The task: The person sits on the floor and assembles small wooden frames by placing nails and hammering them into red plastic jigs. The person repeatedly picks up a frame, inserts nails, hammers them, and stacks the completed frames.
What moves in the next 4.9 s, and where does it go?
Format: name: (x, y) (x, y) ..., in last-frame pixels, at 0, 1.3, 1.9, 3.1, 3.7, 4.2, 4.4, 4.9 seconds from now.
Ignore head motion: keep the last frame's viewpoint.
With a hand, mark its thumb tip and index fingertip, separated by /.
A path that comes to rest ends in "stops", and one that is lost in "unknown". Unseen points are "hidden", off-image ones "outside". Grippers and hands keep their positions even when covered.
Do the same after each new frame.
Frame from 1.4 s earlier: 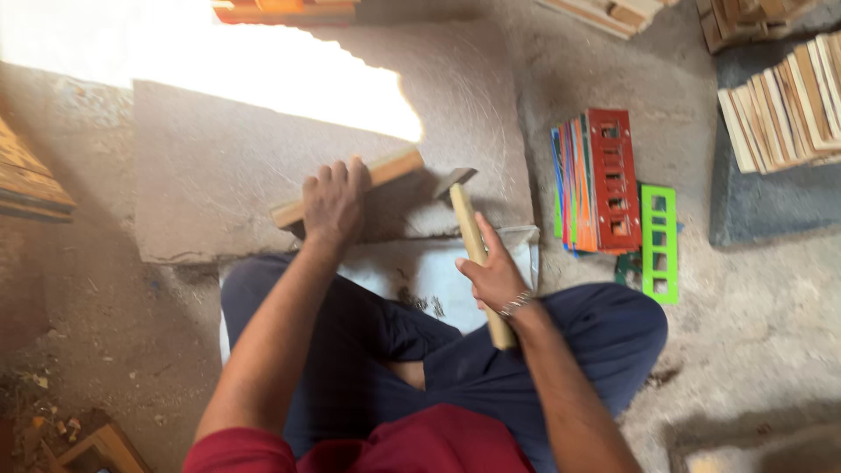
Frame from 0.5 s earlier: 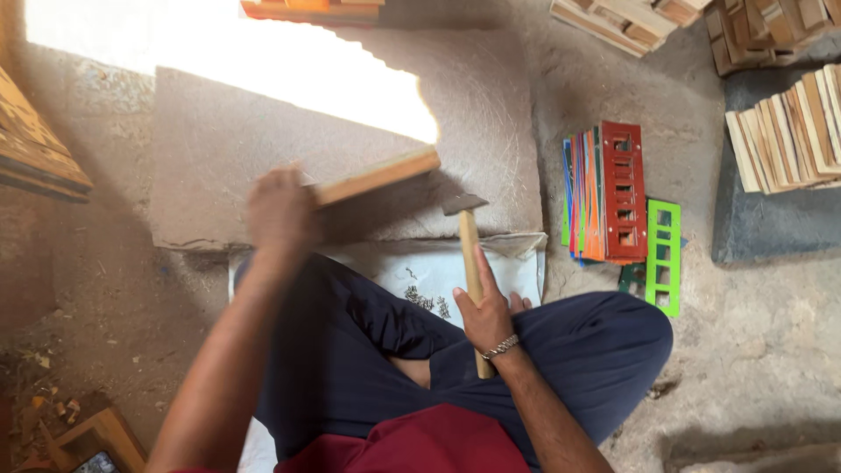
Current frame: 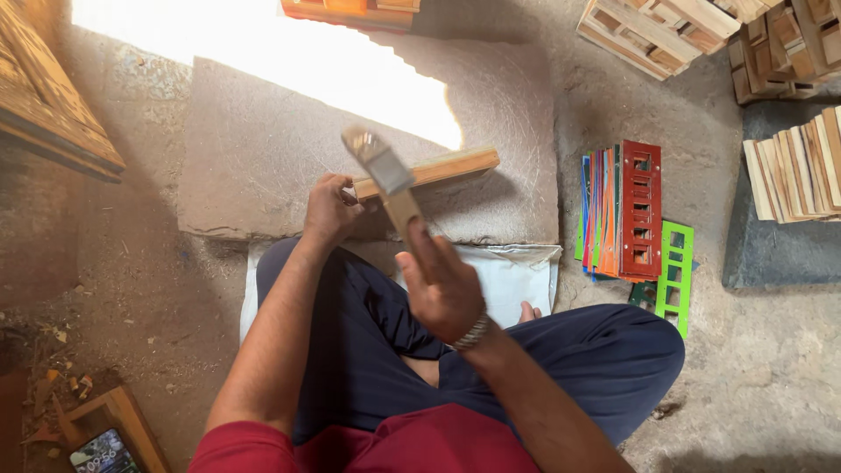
hammer with wooden handle: (401, 208) (509, 249) (512, 248) (498, 250) stops
wooden box frame: (427, 175) (455, 180) (435, 183) (400, 177) (400, 177) (404, 180) (405, 180) (405, 160)
red plastic plate with cutouts: (641, 210) (641, 210) (641, 210) (647, 195) (400, 169) (404, 173) (404, 173) (404, 154)
left hand: (373, 200)/(361, 177) (440, 178)/(437, 164) (424, 181)/(416, 177) (361, 187)/(323, 153) (325, 161)/(330, 155) (337, 175)/(336, 167) (357, 194)/(322, 154) (347, 175)/(345, 122)
right hand: (404, 263)/(418, 222) (476, 264)/(502, 248) (481, 263)/(510, 239) (622, 228)/(681, 198) (423, 200)/(418, 140) (456, 207)/(450, 141) (464, 205)/(447, 144) (460, 176)/(444, 122)

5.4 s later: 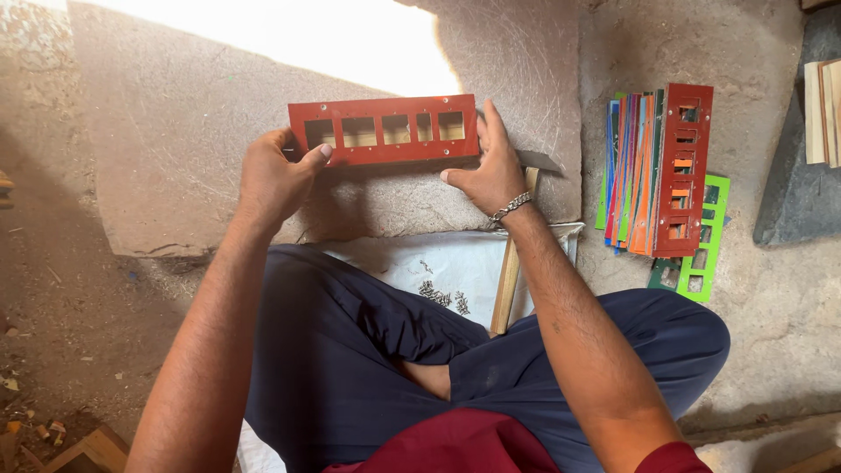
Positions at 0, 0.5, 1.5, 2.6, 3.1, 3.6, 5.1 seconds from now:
hammer with wooden handle: (511, 256) (511, 256) (525, 235) (526, 224) (532, 218) (549, 161) (511, 141)
left hand: (325, 151)/(312, 149) (316, 141)/(302, 141) (429, 296)/(431, 288) (438, 89)/(435, 104) (449, 96)/(446, 101) (446, 100)/(445, 109) (443, 100)/(422, 48)
right hand: (444, 175)/(494, 100) (452, 177)/(502, 102) (498, 270)/(487, 266) (488, 267)/(478, 266) (512, 257)/(499, 239) (523, 234)/(561, 187) (503, 214)/(528, 168)

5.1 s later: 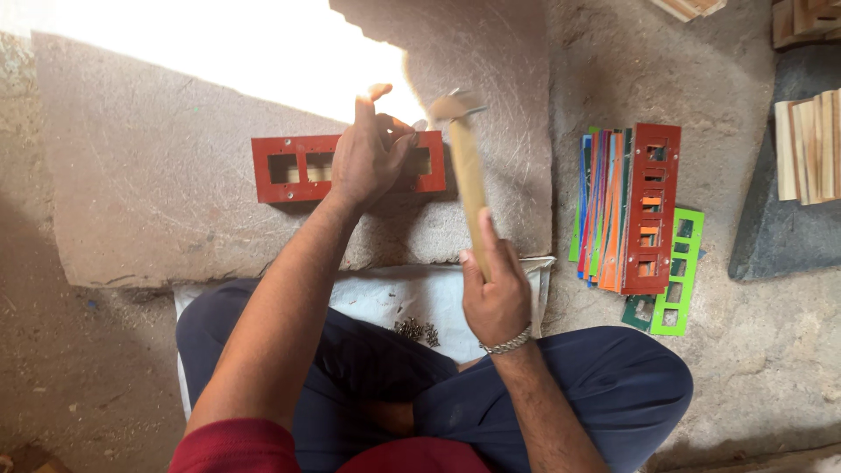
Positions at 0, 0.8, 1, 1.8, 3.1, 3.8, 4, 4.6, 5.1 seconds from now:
hammer with wooden handle: (469, 184) (497, 170) (472, 154) (468, 201) (503, 256) (502, 257) (502, 258) (498, 255) (486, 247)
wooden box frame: (347, 172) (348, 169) (349, 170) (350, 171) (370, 174) (370, 174) (370, 174) (368, 166) (373, 166)
red plastic plate with cutouts: (347, 167) (347, 164) (348, 165) (349, 165) (369, 164) stops
left hand: (408, 137)/(385, 87) (386, 135)/(375, 90) (387, 136)/(378, 93) (387, 139)/(376, 98) (359, 232)/(352, 168) (434, 342)/(432, 339) (433, 319)/(438, 313) (298, 127)/(304, 127) (308, 138)/(312, 139)
right hand: (464, 254)/(488, 210) (467, 251)/(469, 226) (474, 245)/(496, 201) (457, 265)/(483, 222) (487, 285)/(500, 252) (488, 291)/(501, 257) (487, 289)/(502, 255) (493, 284)/(495, 253) (458, 302)/(496, 255)

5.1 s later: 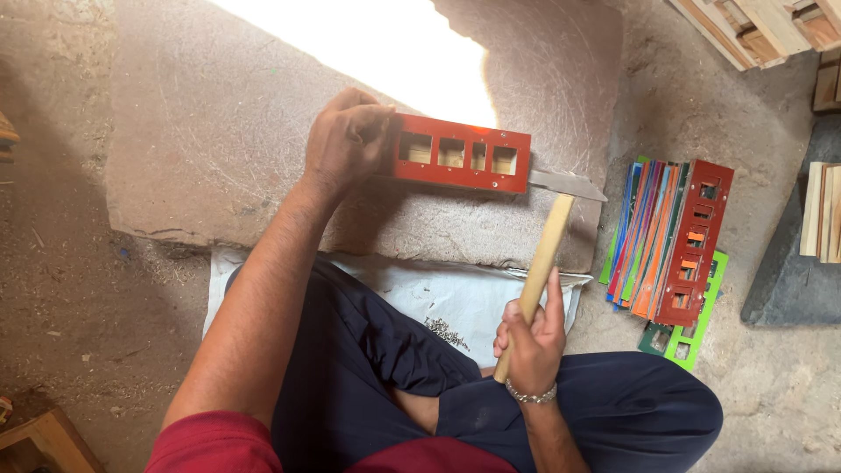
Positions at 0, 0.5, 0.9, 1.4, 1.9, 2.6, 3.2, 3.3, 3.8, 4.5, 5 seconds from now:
hammer with wooden handle: (545, 256) (466, 212) (455, 207) (438, 179) (435, 172) (443, 158) (741, 137) (787, 315) (564, 130) (555, 270) (554, 278)
wooden box frame: (444, 158) (442, 157) (447, 159) (447, 159) (445, 158) (444, 157) (438, 158) (437, 157) (437, 157) (445, 164) (382, 163)
red plastic plate with cutouts: (444, 152) (441, 151) (449, 153) (448, 153) (446, 152) (444, 151) (438, 150) (436, 150) (436, 149) (446, 156) (384, 155)
left hand: (387, 119)/(389, 121) (388, 117)/(386, 122) (389, 115)/(389, 109) (381, 116)/(362, 67) (379, 116)/(351, 64) (378, 116)/(350, 67) (348, 127)/(323, 54) (349, 126)/(324, 55) (349, 127)/(331, 60) (409, 191)/(427, 102) (433, 234)/(419, 171)
right hand: (510, 306)/(552, 266) (453, 284)/(486, 234) (448, 274)/(476, 224) (439, 248)/(459, 196) (436, 242)/(452, 188) (444, 240)/(462, 187) (589, 244)/(673, 193) (651, 315)/(813, 311) (470, 235)/(520, 206) (517, 322)/(559, 285) (522, 313)/(561, 280)

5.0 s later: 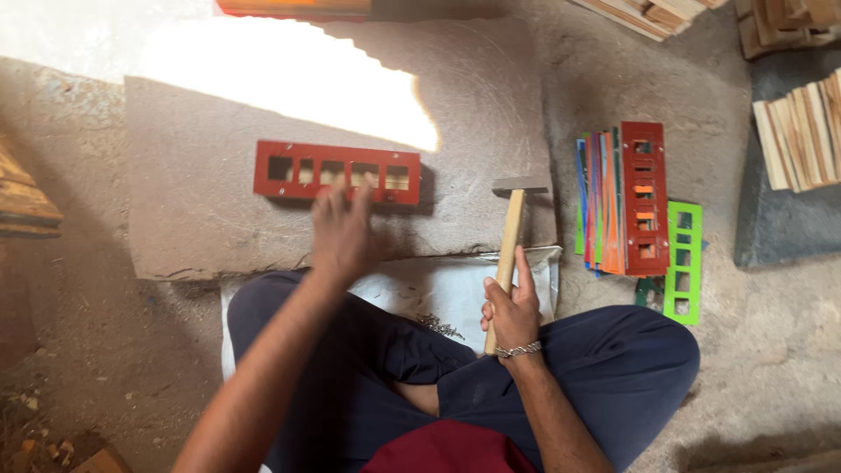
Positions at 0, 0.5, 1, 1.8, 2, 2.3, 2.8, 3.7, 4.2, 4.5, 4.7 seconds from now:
hammer with wooden handle: (509, 247) (511, 248) (564, 211) (535, 226) (552, 205) (513, 231) (514, 228) stops
wooden box frame: (338, 179) (411, 119) (432, 157) (442, 141) (409, 168) (356, 194) stops
red plastic plate with cutouts: (338, 172) (398, 141) (419, 182) (431, 167) (410, 161) (357, 189) stops
left hand: (396, 231)/(368, 178) (414, 183)/(375, 116) (446, 202)/(402, 151) (454, 195)/(411, 138) (428, 205)/(412, 143) (423, 217)/(408, 154) (436, 329)/(442, 318) (437, 241)/(431, 240) (403, 156)/(405, 154) (406, 158)/(402, 158) (411, 158)/(407, 161)
right hand: (485, 283)/(519, 249) (488, 285)/(520, 251) (546, 305)/(583, 243) (546, 323)/(563, 247) (531, 275)/(565, 221) (501, 251)/(515, 224) (503, 249)/(519, 222) stops

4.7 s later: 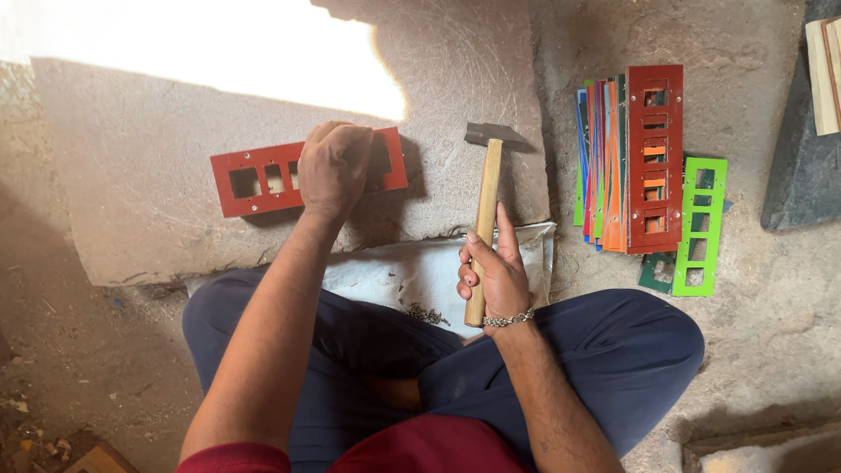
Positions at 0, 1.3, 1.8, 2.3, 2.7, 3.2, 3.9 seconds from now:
hammer with wooden handle: (488, 208) (408, 186) (424, 184) (464, 204) (468, 199) (462, 203) (437, 206)
left hand: (367, 136)/(364, 139) (365, 138)/(335, 120) (364, 138)/(339, 118) (375, 138)/(373, 132) (360, 131)/(362, 129) (365, 133)/(367, 135) (374, 141)/(371, 143)
right hand: (470, 236)/(495, 202) (418, 258)/(428, 204) (424, 253)/(443, 200) (452, 260)/(478, 210) (455, 261)/(482, 210) (449, 263)/(477, 212) (433, 270)/(455, 218)

